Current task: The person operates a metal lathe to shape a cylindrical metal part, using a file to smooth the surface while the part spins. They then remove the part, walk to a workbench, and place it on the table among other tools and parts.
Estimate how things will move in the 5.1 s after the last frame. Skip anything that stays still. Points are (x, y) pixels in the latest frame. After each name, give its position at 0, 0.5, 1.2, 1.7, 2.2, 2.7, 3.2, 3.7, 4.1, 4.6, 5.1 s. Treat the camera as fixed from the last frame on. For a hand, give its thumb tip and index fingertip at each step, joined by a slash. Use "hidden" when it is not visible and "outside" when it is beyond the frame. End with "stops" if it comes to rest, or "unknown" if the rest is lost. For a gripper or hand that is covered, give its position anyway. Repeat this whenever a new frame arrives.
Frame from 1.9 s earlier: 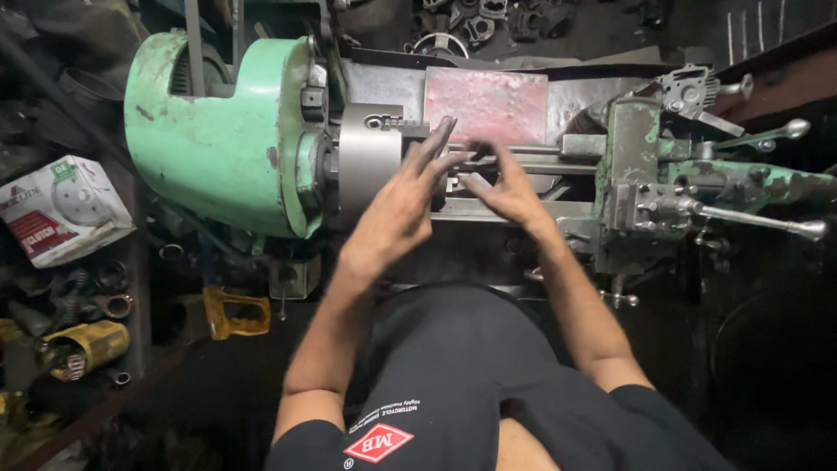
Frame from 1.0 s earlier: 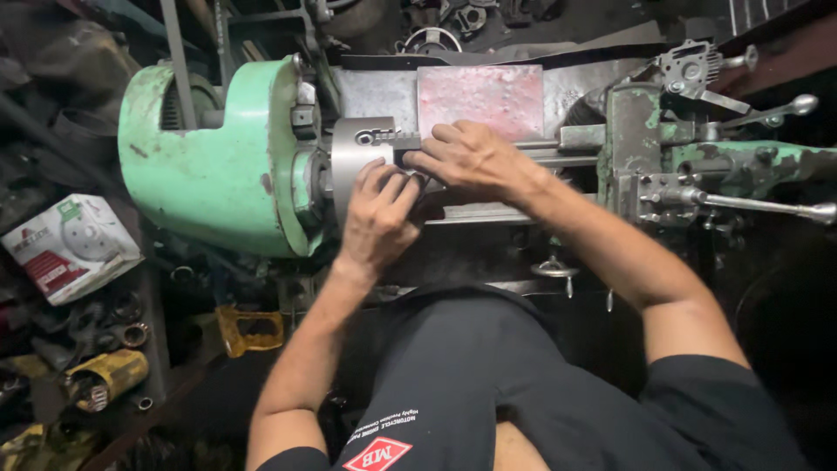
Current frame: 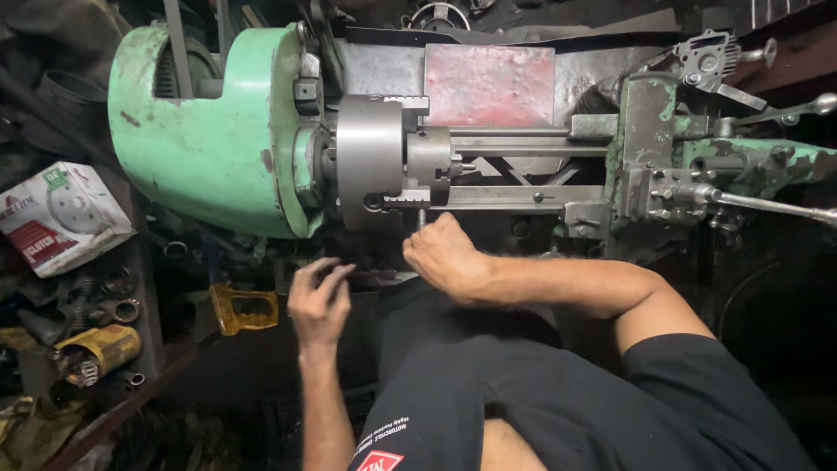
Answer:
T-handle chuck key: (422, 221) (402, 263) (452, 285) (449, 291) (454, 285) (453, 283) (441, 283) (439, 284) (440, 282) (441, 281) (453, 272)
left hand: (341, 278)/(346, 265) (392, 313)/(392, 308) (325, 276)/(267, 265) (319, 271)/(269, 265) (336, 230)/(325, 221) (350, 214)/(338, 204) (316, 290)/(264, 271) (321, 281)/(269, 274) (337, 238)/(334, 241) (317, 227)/(312, 230) (329, 225)/(326, 226)
right hand: (424, 257)/(430, 256) (448, 307)/(401, 279) (467, 294)/(466, 277) (462, 304)/(468, 284) (466, 294)/(474, 276) (465, 290)/(474, 274) (456, 289)/(466, 273) (454, 287)/(464, 273) (452, 287)/(463, 275) (454, 287)/(467, 274) (465, 279)/(469, 260)

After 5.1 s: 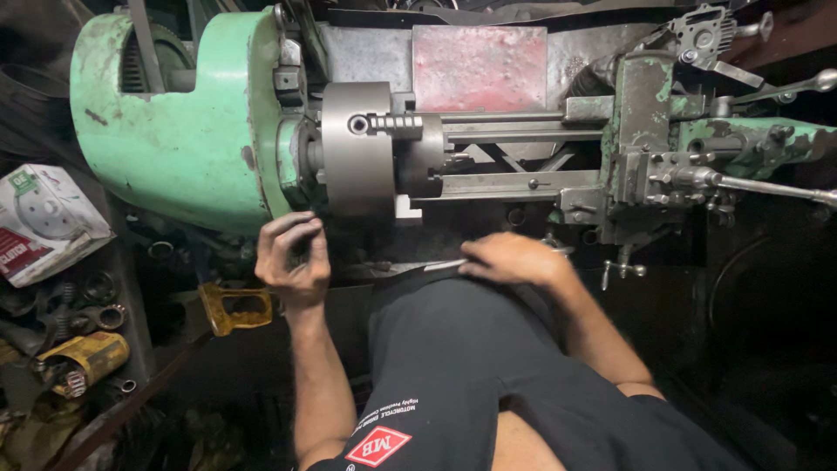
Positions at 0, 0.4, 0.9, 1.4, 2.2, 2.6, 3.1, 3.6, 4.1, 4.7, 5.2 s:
T-handle chuck key: (447, 264) (507, 130) (485, 134) (490, 135) (519, 135) (511, 139) (516, 113) (495, 126) (515, 111) (534, 122) (547, 125)
left hand: (317, 223)/(313, 224) (335, 245)/(334, 241) (309, 287)/(256, 265) (319, 280)/(267, 263) (345, 253)/(343, 248) (352, 254)/(350, 249) (345, 260)/(346, 252) (311, 272)/(257, 258) (313, 268)/(263, 255) (323, 228)/(312, 229) (345, 164)/(311, 132)
right hand: (460, 272)/(464, 251) (507, 155)/(509, 137) (486, 159)/(490, 144) (489, 159)/(489, 148) (514, 160)/(514, 146) (507, 167)/(506, 153) (503, 135)/(505, 124) (491, 152)/(491, 139) (508, 141)/(507, 126) (523, 150)/(520, 135) (531, 149)/(531, 139)

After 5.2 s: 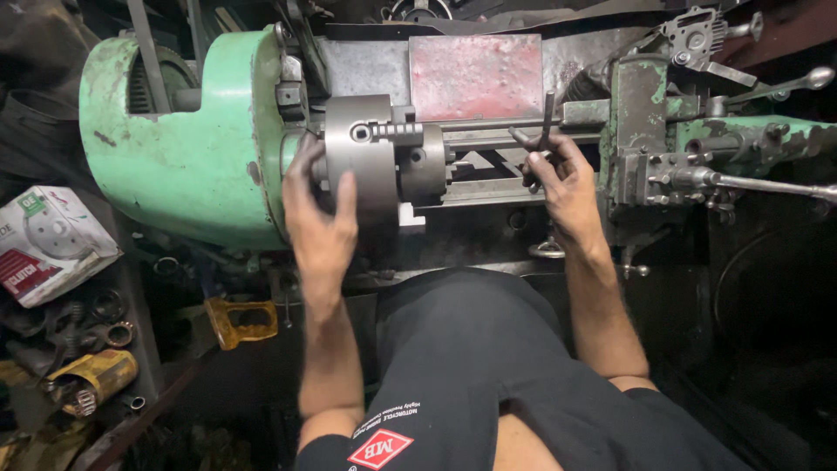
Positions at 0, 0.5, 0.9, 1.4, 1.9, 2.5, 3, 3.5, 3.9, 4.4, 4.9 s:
T-handle chuck key: (545, 131) (522, 145) (498, 144) (502, 122) (475, 151) (504, 136) (516, 137) (519, 138) (526, 139) (511, 146) (510, 121)
left hand: (349, 176)/(314, 146) (344, 214)/(330, 191) (356, 255)/(336, 254) (289, 273)/(278, 278) (309, 281)/(255, 277) (315, 284)/(263, 279) (335, 253)/(330, 253) (315, 237)/(316, 231) (350, 147)/(329, 122) (351, 216)/(339, 221) (320, 280)/(301, 277)
right hand: (530, 155)/(530, 145) (513, 171)/(514, 161) (496, 169)/(494, 158) (502, 150)/(499, 137) (478, 173)/(475, 160) (498, 162)/(498, 146) (510, 165)/(508, 150) (514, 164)/(515, 150) (520, 166)/(517, 155) (506, 172)/(506, 157) (503, 148)/(503, 134)

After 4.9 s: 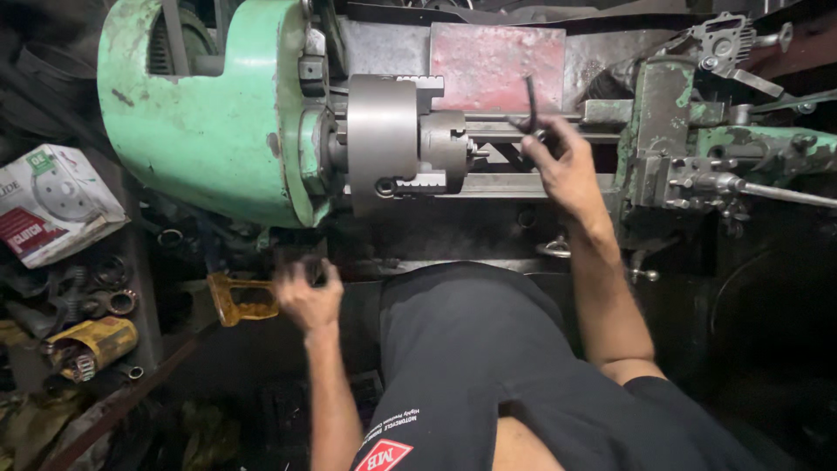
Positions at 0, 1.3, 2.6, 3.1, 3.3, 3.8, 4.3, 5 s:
T-handle chuck key: (532, 113) (525, 134) (528, 147) (511, 119) (512, 134) (534, 132) (550, 137) (495, 164)
left hand: (324, 263)/(306, 259) (326, 260)/(274, 247) (377, 171)/(364, 148) (334, 259)/(343, 259) (306, 262)/(289, 257) (319, 262)/(273, 261) (336, 235)/(330, 234) (361, 174)/(326, 148)
right hand: (523, 140)/(524, 126) (519, 158)/(521, 144) (523, 172)/(522, 155) (506, 150)/(506, 135) (510, 153)/(510, 138) (527, 156)/(532, 138) (542, 160)/(544, 146) (506, 189)/(503, 164)

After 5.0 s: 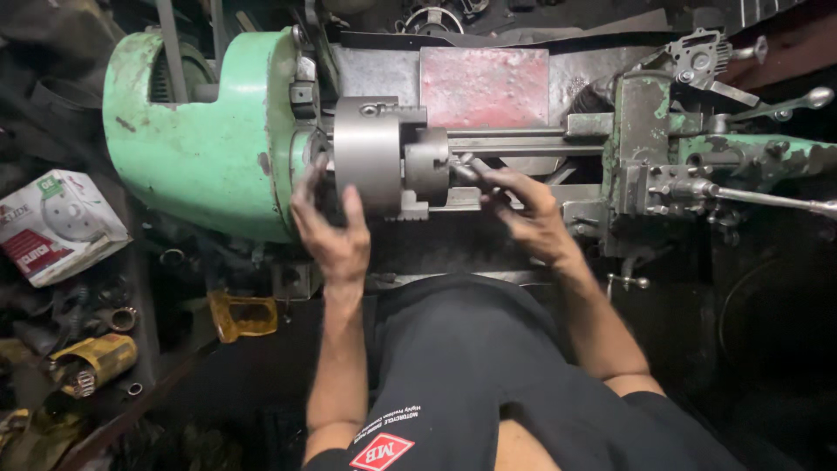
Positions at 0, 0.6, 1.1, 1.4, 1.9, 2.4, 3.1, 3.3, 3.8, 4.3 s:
steel lathe chuck: (378, 160) (380, 159) (373, 157) (378, 157) (378, 155) (381, 159) (379, 157) (379, 157) (378, 163) (377, 177)
T-handle chuck key: (476, 175) (426, 105) (397, 212) (405, 210) (438, 189) (431, 229) (443, 231) (446, 231) (435, 234) (468, 288)
left hand: (348, 188)/(313, 164) (347, 154)/(330, 145) (348, 230)/(336, 233) (398, 229)/(387, 228) (414, 204)/(419, 187) (415, 242)/(431, 231) (411, 243)/(428, 231) (411, 259)/(427, 235) (425, 263)/(433, 237) (464, 296)/(454, 289)
right hand: (488, 198)/(484, 175) (453, 119)/(430, 107) (455, 214)/(408, 189) (455, 198)/(401, 181) (494, 194)/(457, 164) (505, 220)/(464, 183) (630, 205)/(643, 182) (511, 177)/(515, 173) (465, 218)/(465, 212) (489, 304)/(487, 281)

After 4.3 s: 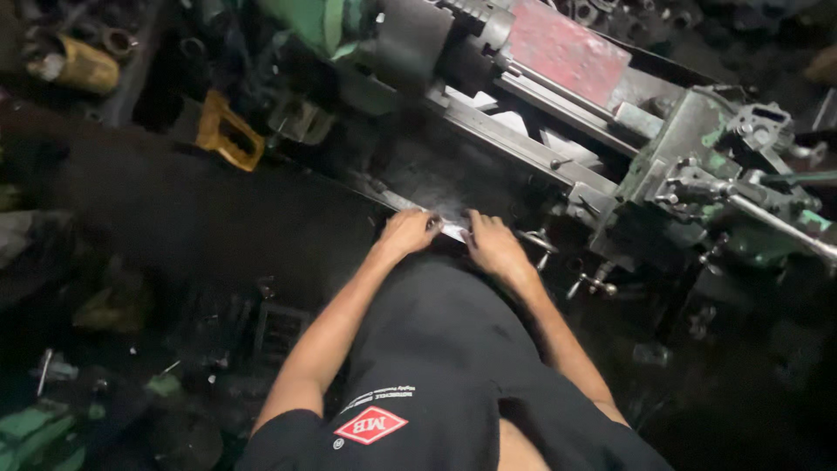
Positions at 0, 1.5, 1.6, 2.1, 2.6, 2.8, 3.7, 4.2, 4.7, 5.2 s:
T-handle chuck key: (447, 224) (414, 196) stops
strip of emery cloth: hidden hidden hidden (430, 163) (458, 184) (473, 190) (463, 217) (451, 211) (439, 185) (486, 146)
left hand: (440, 227)/(433, 219) (366, 167)/(355, 162) (389, 172)/(384, 170) (345, 131)/(337, 125) (323, 134)/(301, 104) (363, 147)/(356, 131) (448, 222)/(442, 208) (442, 206)/(448, 202) (436, 188)/(443, 185) (306, 114)/(266, 82)
right hand: (462, 235)/(470, 217) (433, 217)/(444, 205) (435, 197)/(440, 192) (435, 172)/(435, 168) (448, 204)/(448, 199) (461, 210)/(454, 203) (485, 210)/(487, 196) (454, 205)/(474, 190) (452, 191)/(449, 185) (499, 145)/(506, 136)

